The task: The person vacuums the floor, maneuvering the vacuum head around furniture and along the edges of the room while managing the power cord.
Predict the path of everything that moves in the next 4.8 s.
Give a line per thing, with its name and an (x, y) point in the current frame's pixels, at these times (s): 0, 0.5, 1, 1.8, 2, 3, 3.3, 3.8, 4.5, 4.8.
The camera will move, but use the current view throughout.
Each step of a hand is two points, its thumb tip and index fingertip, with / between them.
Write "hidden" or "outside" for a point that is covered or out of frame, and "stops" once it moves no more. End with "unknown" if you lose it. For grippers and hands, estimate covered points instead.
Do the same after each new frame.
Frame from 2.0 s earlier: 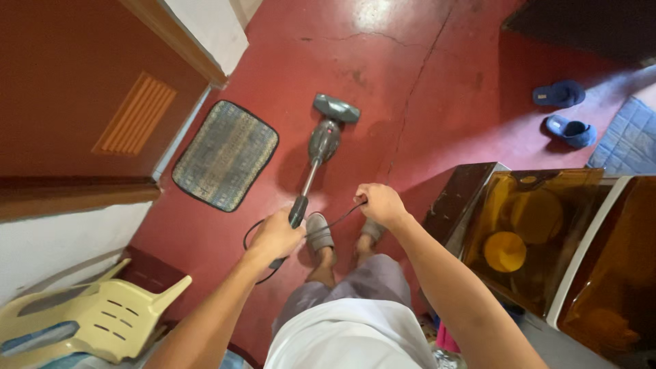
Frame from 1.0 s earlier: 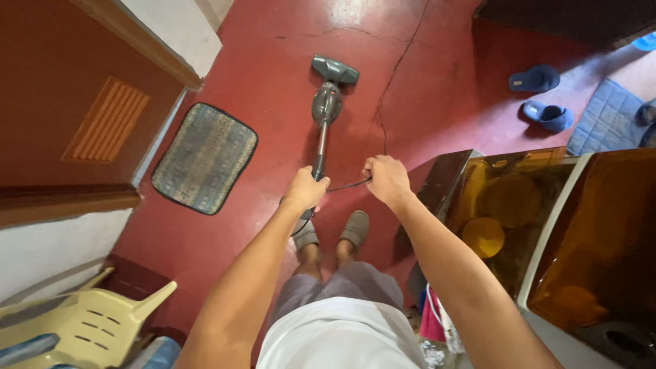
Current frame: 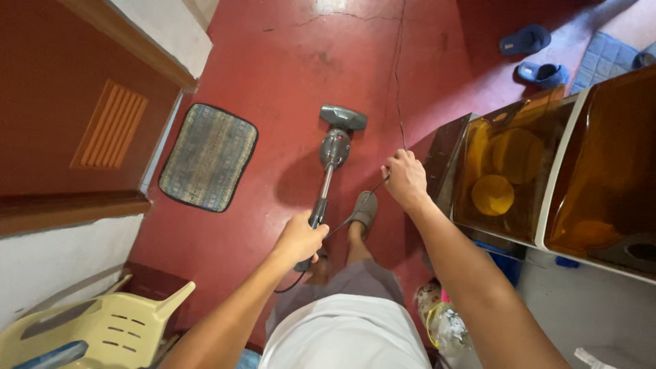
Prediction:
gray stick vacuum cleaner: (333, 157) (368, 106) (390, 57) (384, 83) (386, 79) outside outside outside outside outside
black power cord: (380, 184) (407, 158) (434, 121) (410, 117) (414, 114) (398, 21) (395, 23) outside outside outside
left hand: (325, 228)/(319, 232) (365, 169)/(354, 181) (388, 110)/(376, 120) (387, 143)/(376, 158) (394, 138)/(386, 154) outside/(372, 20) (370, 10)/(358, 32) outside/(374, 2) outside outside
right hand: (383, 168)/(388, 167) (409, 141)/(419, 151) (438, 101)/(446, 117) (403, 99)/(412, 106) (401, 95)/(409, 102) (398, 6)/(407, 19) (391, 5)/(399, 14) outside outside outside

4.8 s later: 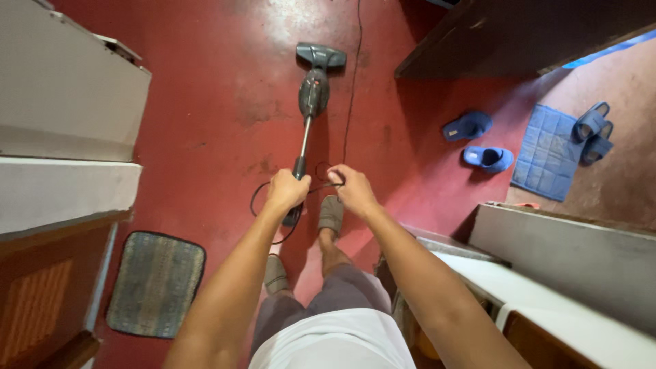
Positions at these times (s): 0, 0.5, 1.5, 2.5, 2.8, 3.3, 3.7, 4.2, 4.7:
gray stick vacuum cleaner: (312, 105) (282, 189) (364, 285) (397, 226) (379, 238) (411, 196) (449, 151) (433, 178) (396, 247)
black power cord: (332, 183) (290, 261) (347, 252) (360, 249) (356, 245) (365, 217) (382, 193) (384, 205) (363, 244)
left hand: (307, 177)/(297, 188) (267, 254)/(263, 262) (332, 357)/(320, 352) (371, 287)/(364, 277) (349, 297)/(342, 280) (395, 253)/(383, 240) (439, 203)/(427, 196) (410, 236)/(401, 218) (362, 304)/(356, 293)
right hand: (331, 174)/(331, 171) (290, 265)/(290, 250) (339, 315)/(350, 284) (376, 291)/(375, 264) (350, 299)/(349, 274) (396, 252)/(392, 230) (434, 210)/(433, 185) (411, 239)/(413, 214) (354, 302)/(362, 281)

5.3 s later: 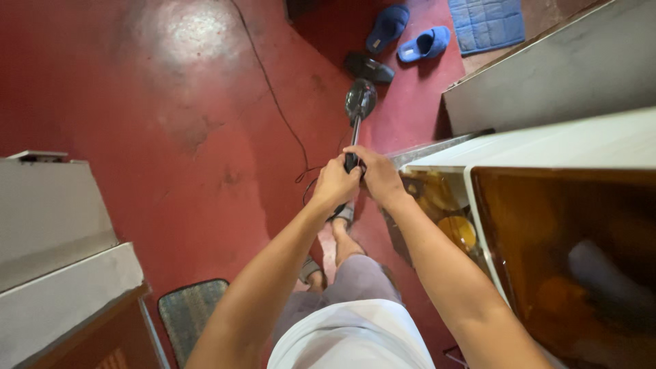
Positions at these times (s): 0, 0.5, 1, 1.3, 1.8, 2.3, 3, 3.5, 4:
gray stick vacuum cleaner: (360, 107) (387, 40) (398, 23) (378, 59) (345, 157) (353, 170) (398, 95) (397, 106) (432, 81)
black power cord: (304, 152) (315, 124) (315, 114) (305, 119) (300, 171) (303, 172) (316, 133) (320, 135) (335, 129)
blue slipper: (387, 29) (400, 2) hidden hidden hidden hidden hidden hidden hidden
blue slipper: (423, 45) (438, 32) (443, 29) (438, 40) (438, 40) (438, 40) hidden hidden hidden
left hand: (358, 168)/(351, 161) (387, 100)/(376, 97) (395, 85)/(387, 84) (376, 125)/(366, 121) (337, 218)/(332, 211) (336, 231)/(332, 226) (381, 153)/(374, 149) (386, 159)/(375, 154) (420, 135)/(415, 135)
right hand: (359, 164)/(347, 149) (393, 116)/(391, 87) (403, 83)/(395, 73) (369, 132)/(367, 98) (330, 219)/(330, 198) (327, 229)/(330, 207) (385, 130)/(378, 136) (386, 139)/(379, 144) (424, 112)/(419, 123)

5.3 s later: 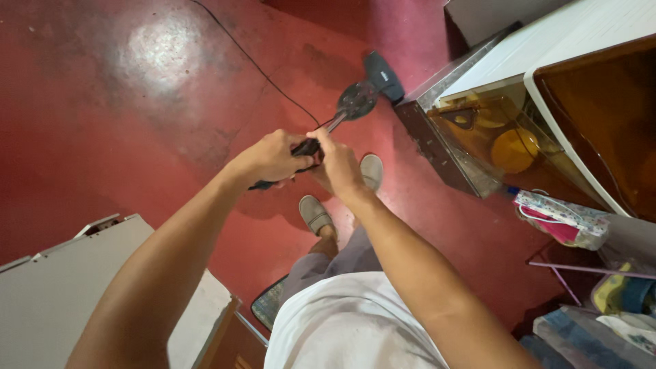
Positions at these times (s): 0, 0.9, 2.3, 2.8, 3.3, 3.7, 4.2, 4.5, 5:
gray stick vacuum cleaner: (352, 106) (425, 48) (325, 99) (340, 91) (313, 102) (341, 88) (372, 74) (339, 89) (344, 85)
black power cord: (304, 111) (318, 94) (273, 94) (283, 97) (270, 94) (284, 95) (294, 98) (282, 95) (284, 96)
left hand: (309, 163)/(314, 160) (397, 101)/(390, 106) (281, 144)/(277, 146) (301, 140)/(298, 138) (265, 145)/(262, 150) (298, 137)/(295, 138) (339, 134)/(334, 128) (298, 140)/(291, 136) (308, 139)/(302, 143)
right hand: (309, 160)/(311, 135) (392, 103)/(399, 81) (283, 148)/(286, 121) (297, 141)/(306, 117) (269, 152)/(270, 123) (302, 143)/(308, 120) (333, 136)/(341, 109) (291, 148)/(305, 122) (293, 145)/(312, 118)

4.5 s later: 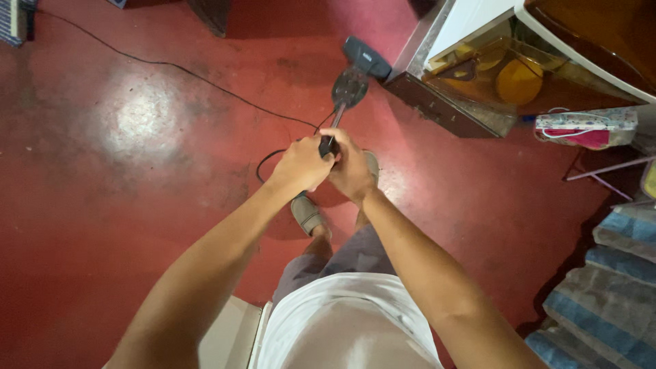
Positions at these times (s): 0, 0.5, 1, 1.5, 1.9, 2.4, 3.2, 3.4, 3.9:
gray stick vacuum cleaner: (348, 93) (353, 88) (403, 30) (427, 6) (395, 62) (366, 171) (285, 237) (274, 219) (223, 165)
black power cord: (297, 120) (301, 119) (321, 97) (350, 94) (344, 115) (346, 185) (314, 213) (294, 185) (254, 139)
left hand: (328, 154)/(319, 153) (340, 150)/(333, 156) (399, 93)/(392, 96) (422, 74)/(412, 77) (392, 127)/(379, 128) (383, 230)/(369, 218) (356, 264)/(338, 259) (345, 240)/(330, 235) (293, 174)/(307, 178)
right hand: (323, 164)/(328, 135) (324, 161)/(333, 129) (377, 101)/(385, 73) (410, 77)/(415, 50) (373, 130)/(374, 108) (367, 226)/(360, 207) (349, 259)/(330, 258) (345, 234)/(324, 237) (307, 179)/(278, 185)

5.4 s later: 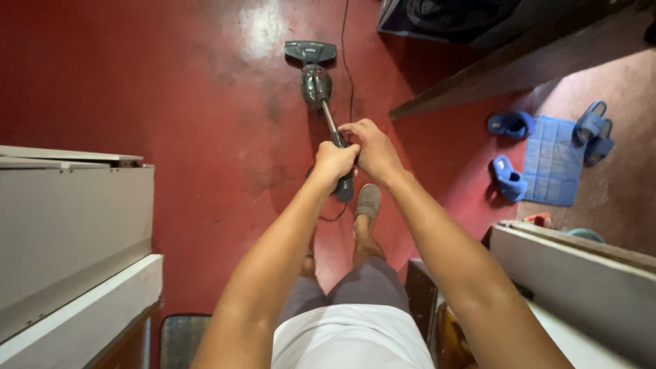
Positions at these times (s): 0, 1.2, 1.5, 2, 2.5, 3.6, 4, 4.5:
gray stick vacuum cleaner: (319, 94) (374, 70) (375, 73) (389, 100) (398, 164) (429, 74) (422, 115) (416, 139)
black power cord: (352, 103) (367, 109) stops
dark brown wooden door: (533, 59) (582, 88) (595, 118) (597, 156) stops
left hand: (357, 148)/(355, 153) (413, 124)/(409, 129) (400, 141)/(398, 144) (410, 194)/(406, 186) (392, 244)/(388, 228) (435, 142)/(426, 144) (416, 186)/(408, 187) (402, 201)/(390, 199)
right hand: (353, 154)/(341, 129) (451, 113)/(459, 101) (417, 130)/(418, 125) (375, 149)/(372, 153) (370, 196)/(372, 201) (425, 140)/(414, 123) (404, 180)/(404, 163) (390, 199)/(386, 181)

